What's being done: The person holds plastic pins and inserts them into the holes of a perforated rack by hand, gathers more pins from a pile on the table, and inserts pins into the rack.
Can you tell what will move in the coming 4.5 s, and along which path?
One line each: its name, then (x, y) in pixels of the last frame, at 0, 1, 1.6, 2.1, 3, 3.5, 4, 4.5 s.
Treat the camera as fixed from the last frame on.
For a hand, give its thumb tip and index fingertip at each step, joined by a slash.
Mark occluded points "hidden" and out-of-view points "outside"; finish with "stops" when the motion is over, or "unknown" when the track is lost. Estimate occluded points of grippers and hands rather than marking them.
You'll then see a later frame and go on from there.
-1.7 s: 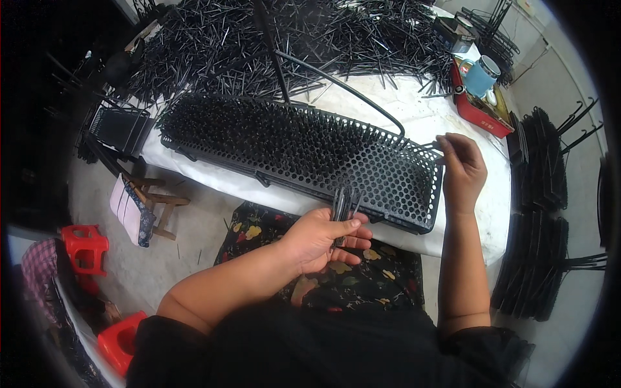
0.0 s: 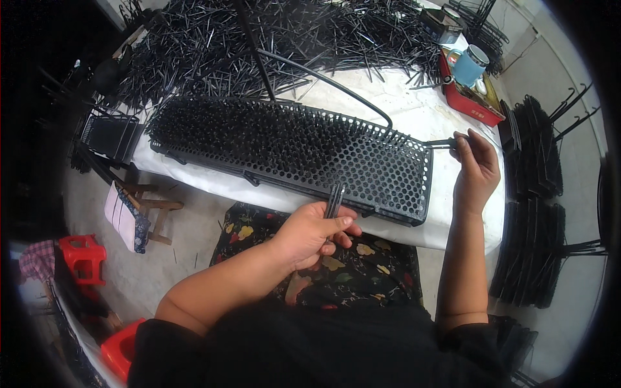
small bunch of black plastic pins: (334, 206) (331, 207) (352, 213) (331, 204) (341, 208) (347, 208) (364, 191) (392, 133)
left hand: (349, 218)/(354, 217) (347, 223)/(351, 219) (359, 222)/(372, 224) (344, 213)/(351, 215) (349, 213)/(358, 215) (351, 216)/(362, 219) (356, 235)/(362, 229) (339, 228)/(359, 199)
right hand: (462, 140)/(467, 131) (423, 138)/(420, 125) (391, 193)/(391, 170) (455, 143)/(466, 135) (443, 145)/(445, 138) (415, 164)/(417, 147) (385, 172)/(381, 161) (403, 123)/(405, 115)

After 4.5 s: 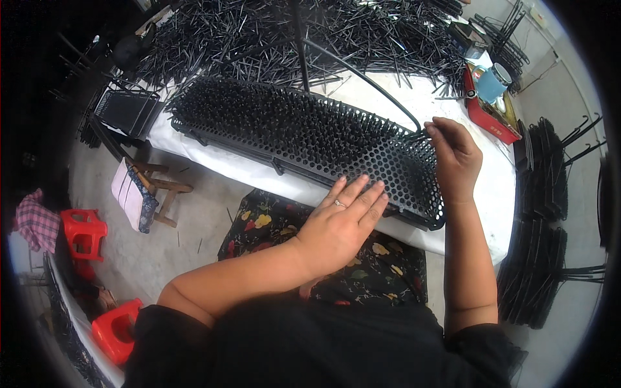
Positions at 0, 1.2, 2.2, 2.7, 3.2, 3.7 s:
left hand: (362, 224)/(384, 197) (359, 216)/(383, 196) (387, 206)/(386, 193) (391, 208)/(389, 192) (393, 213)/(396, 198) (290, 221)/(300, 208)
right hand: (431, 129)/(434, 122) (414, 130)/(411, 118) (424, 131)/(419, 118) (424, 132)/(418, 119) (430, 137)/(424, 120) (436, 114)/(438, 107)

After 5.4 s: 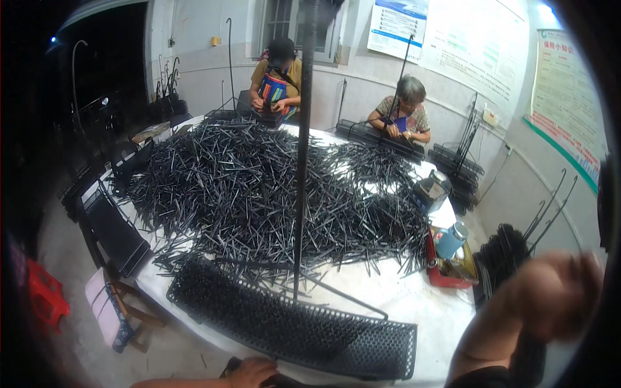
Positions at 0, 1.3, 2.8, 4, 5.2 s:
left hand: (271, 386)/(274, 373) (275, 383)/(278, 368) (280, 382)/(284, 367) (284, 375)/(288, 366) (284, 373)/(288, 366)

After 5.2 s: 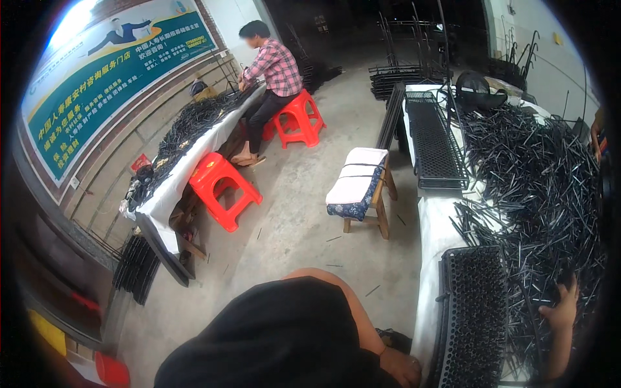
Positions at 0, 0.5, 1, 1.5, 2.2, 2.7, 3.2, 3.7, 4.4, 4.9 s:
left hand: outside outside (388, 387)/outside (388, 377)/(400, 385) (381, 384)/(399, 384) outside outside (382, 383)/(400, 381) (380, 381)/(398, 379) (384, 385)/(402, 384)
right hand: (546, 316)/(563, 288) (545, 315)/(563, 289) (543, 324)/(557, 305) (523, 373)/(538, 354) unknown

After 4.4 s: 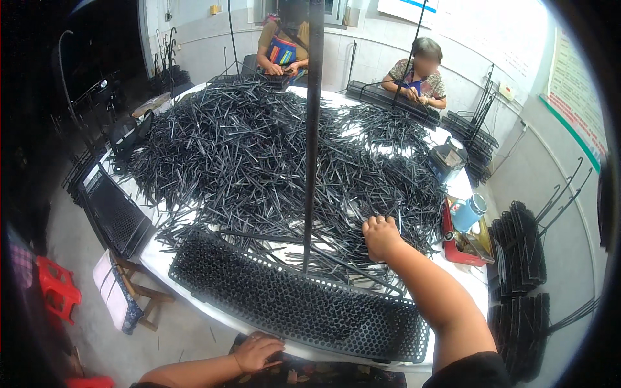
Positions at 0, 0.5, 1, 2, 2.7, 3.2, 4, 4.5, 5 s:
large bunch of black plastic pins: hidden hidden hidden (416, 193) (382, 215) (393, 216) (448, 290) (390, 358) outside
right hand: (374, 248)/(370, 228) (379, 248)/(376, 226) (378, 244)/(375, 226) (404, 195)/(407, 187) (399, 228)/(388, 185) (411, 231)/(397, 203) (458, 269)/(448, 261) (389, 358)/(394, 336) outside

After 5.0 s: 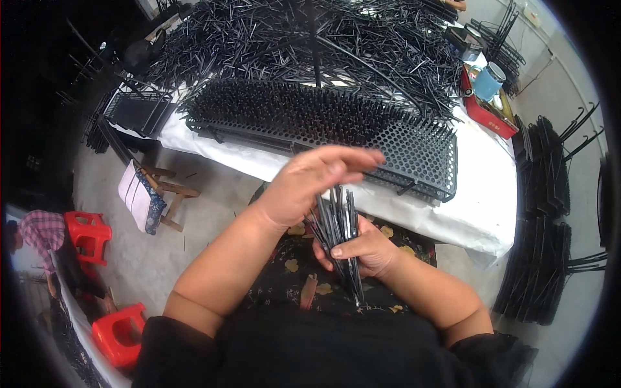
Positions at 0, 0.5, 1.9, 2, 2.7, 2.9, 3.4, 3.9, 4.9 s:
large bunch of black plastic pins: (340, 238) (353, 242) (367, 177) (369, 176) (366, 189) (364, 195) (375, 212) (369, 210) (370, 215)
black perforated rack: (318, 128) (318, 128) (320, 144) stops
left hand: (340, 163)/(366, 159) (356, 207)/(352, 179) (393, 184)/(389, 173) (394, 182)/(391, 172) (384, 206)/(388, 203) (386, 213)/(386, 208) (388, 231)/(391, 225) (385, 229)/(389, 219) (385, 229)/(386, 226)
right hand: (336, 253)/(316, 223) (342, 256)/(330, 233) (433, 231)/(444, 208) (434, 230)/(444, 209) (378, 254)/(369, 233) (371, 264)/(362, 244) (434, 142)/(437, 127) (402, 195)/(404, 176) (441, 154)/(444, 141)

